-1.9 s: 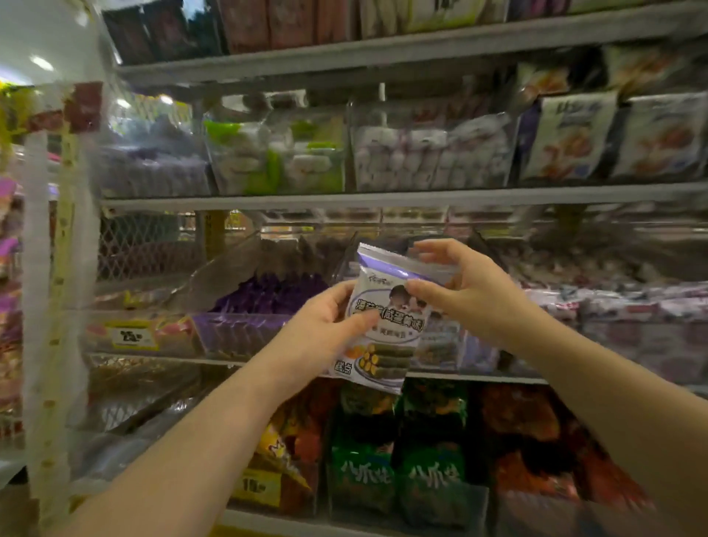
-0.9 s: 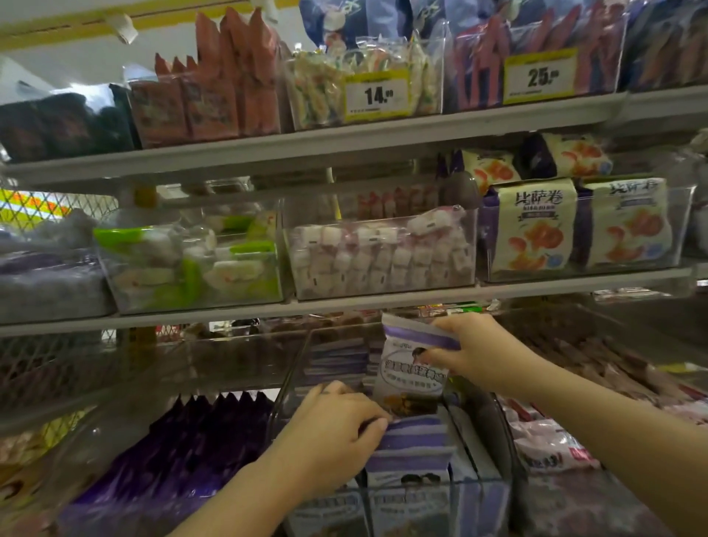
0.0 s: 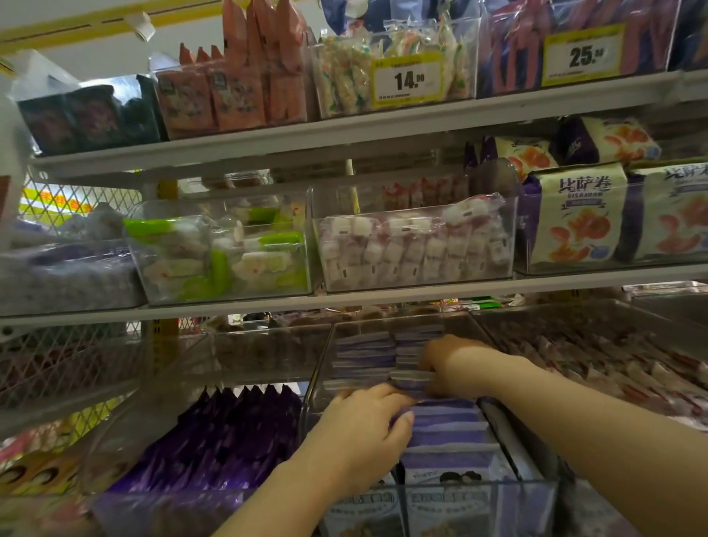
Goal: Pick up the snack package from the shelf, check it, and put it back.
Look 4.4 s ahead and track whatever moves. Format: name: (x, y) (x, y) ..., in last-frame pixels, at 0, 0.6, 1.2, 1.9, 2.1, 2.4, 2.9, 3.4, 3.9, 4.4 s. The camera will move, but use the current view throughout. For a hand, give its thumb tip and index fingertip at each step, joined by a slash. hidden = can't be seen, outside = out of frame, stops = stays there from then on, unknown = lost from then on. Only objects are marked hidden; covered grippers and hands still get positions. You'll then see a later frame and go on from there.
white and purple seaweed roll snack packet: (414, 379) (439, 331) (381, 478) outside outside outside outside outside outside outside
left hand: (411, 406)/(419, 400) (411, 406)/(417, 398) (289, 434)/(298, 385) outside outside outside outside outside outside outside
right hand: (422, 387)/(424, 379) (441, 321)/(440, 306) (372, 423)/(385, 396) outside outside outside outside outside outside outside

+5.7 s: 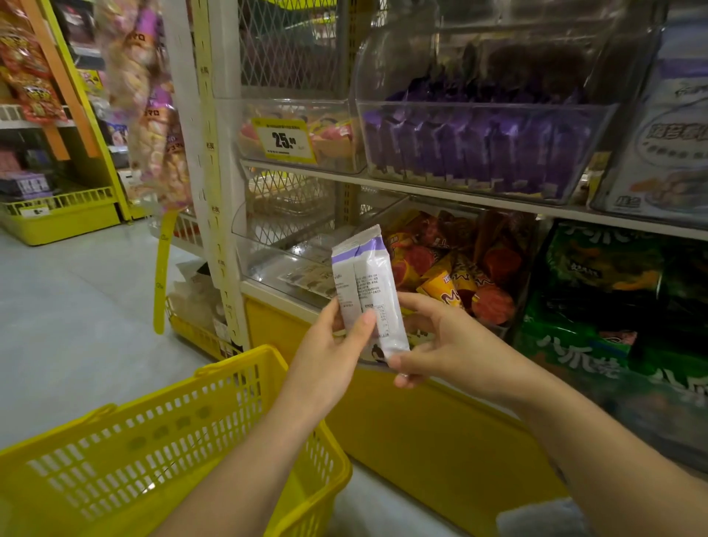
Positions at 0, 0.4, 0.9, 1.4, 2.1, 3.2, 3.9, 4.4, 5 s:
white and purple seaweed roll snack packet: (368, 297) (366, 306) (360, 314) (371, 297) (679, 188) outside outside outside hidden
left hand: (375, 307)/(373, 292) (351, 313)/(343, 274) (328, 292)/(353, 305) (379, 345)/(362, 273) (691, 121)/outside outside outside outside outside
right hand: (384, 362)/(373, 294) (387, 368)/(374, 301) (379, 377)/(359, 307) (397, 356)/(378, 302) outside outside outside outside outside

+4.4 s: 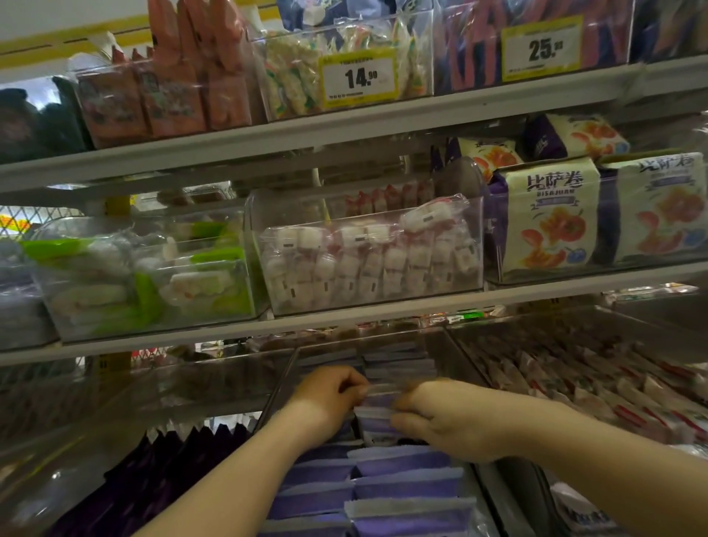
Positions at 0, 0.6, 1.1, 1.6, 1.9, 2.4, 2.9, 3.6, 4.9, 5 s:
white and purple seaweed roll snack packet: hidden (326, 362) outside outside outside outside outside outside outside outside
left hand: (367, 384)/(374, 391) (248, 297)/(265, 301) (13, 464)/(33, 461) outside outside outside outside outside outside outside
right hand: (383, 419)/(398, 437) (395, 437)/(398, 448) (367, 430)/(349, 428) outside outside outside outside outside outside outside

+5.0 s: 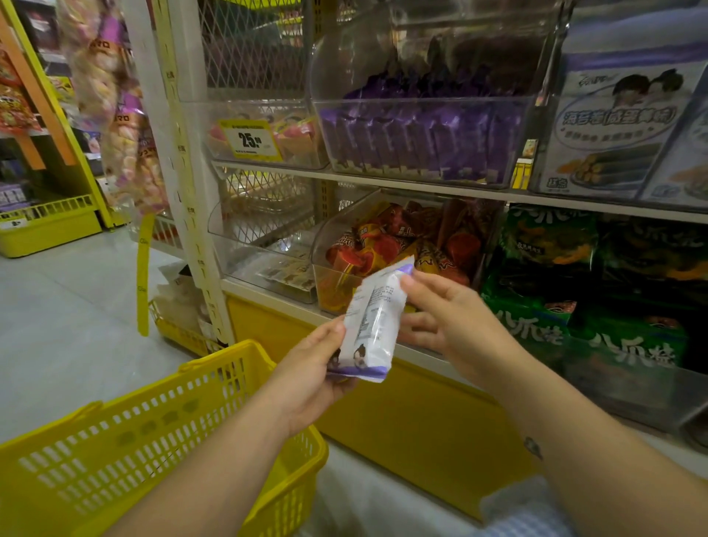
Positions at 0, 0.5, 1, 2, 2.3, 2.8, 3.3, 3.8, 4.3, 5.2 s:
white and purple seaweed roll snack packet: (372, 321) (352, 343) (356, 336) (355, 279) (439, 236) outside outside outside outside hidden
left hand: (348, 326)/(363, 322) (322, 289)/(301, 258) (328, 324)/(333, 274) (392, 283)/(373, 240) (430, 244)/(448, 210) outside outside (706, 23)/(696, 36) outside outside/(677, 38)
right hand: (395, 284)/(389, 278) (348, 378)/(335, 294) (356, 367)/(335, 286) (376, 294)/(356, 251) (463, 190)/(482, 127) outside outside outside outside outside

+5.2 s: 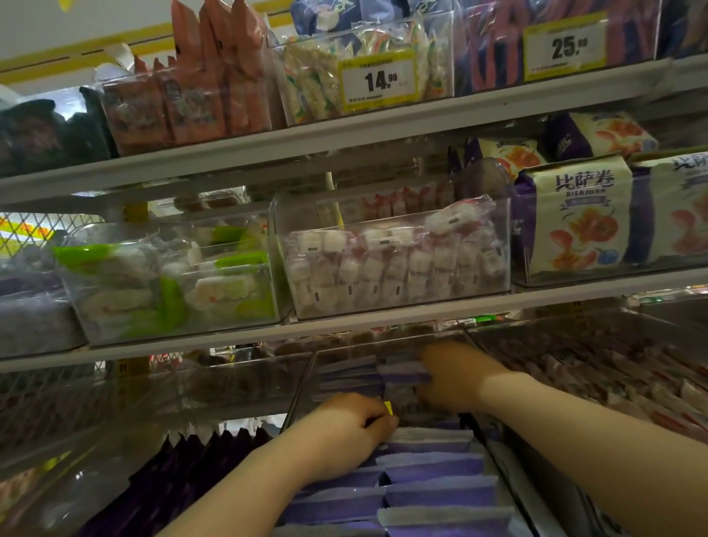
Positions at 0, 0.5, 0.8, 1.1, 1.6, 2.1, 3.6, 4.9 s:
white and purple seaweed roll snack packet: (409, 385) (455, 344) (364, 389) outside outside outside hidden outside
left hand: (400, 415)/(381, 440) (384, 412)/(394, 410) (280, 369)/(291, 346) outside outside outside outside outside
right hand: (413, 386)/(412, 376) (464, 340)/(486, 328) (376, 369)/(417, 360) outside outside outside outside outside

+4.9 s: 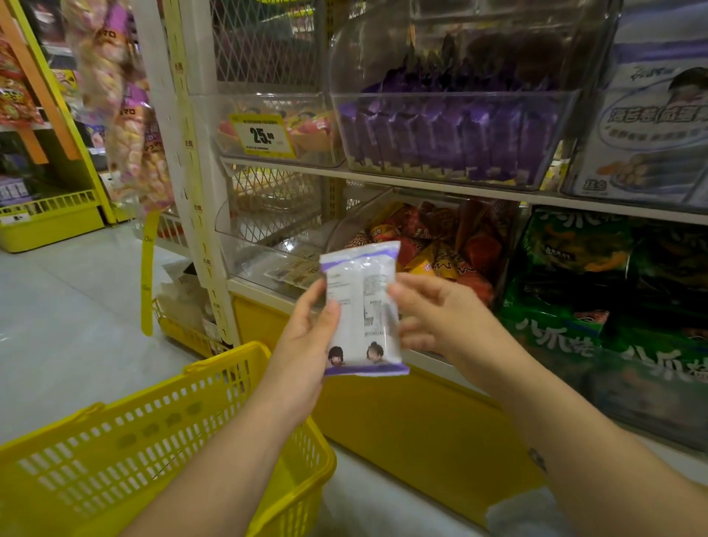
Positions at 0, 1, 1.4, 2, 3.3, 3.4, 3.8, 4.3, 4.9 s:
white and purple seaweed roll snack packet: (363, 310) (340, 295) (354, 312) (365, 297) outside outside outside outside outside
left hand: (339, 302)/(337, 275) (338, 297)/(303, 259) (331, 319)/(333, 285) (379, 346)/(337, 261) outside outside outside outside outside
right hand: (386, 290)/(379, 283) (358, 349)/(352, 306) (357, 351)/(345, 285) (375, 334)/(364, 277) unknown

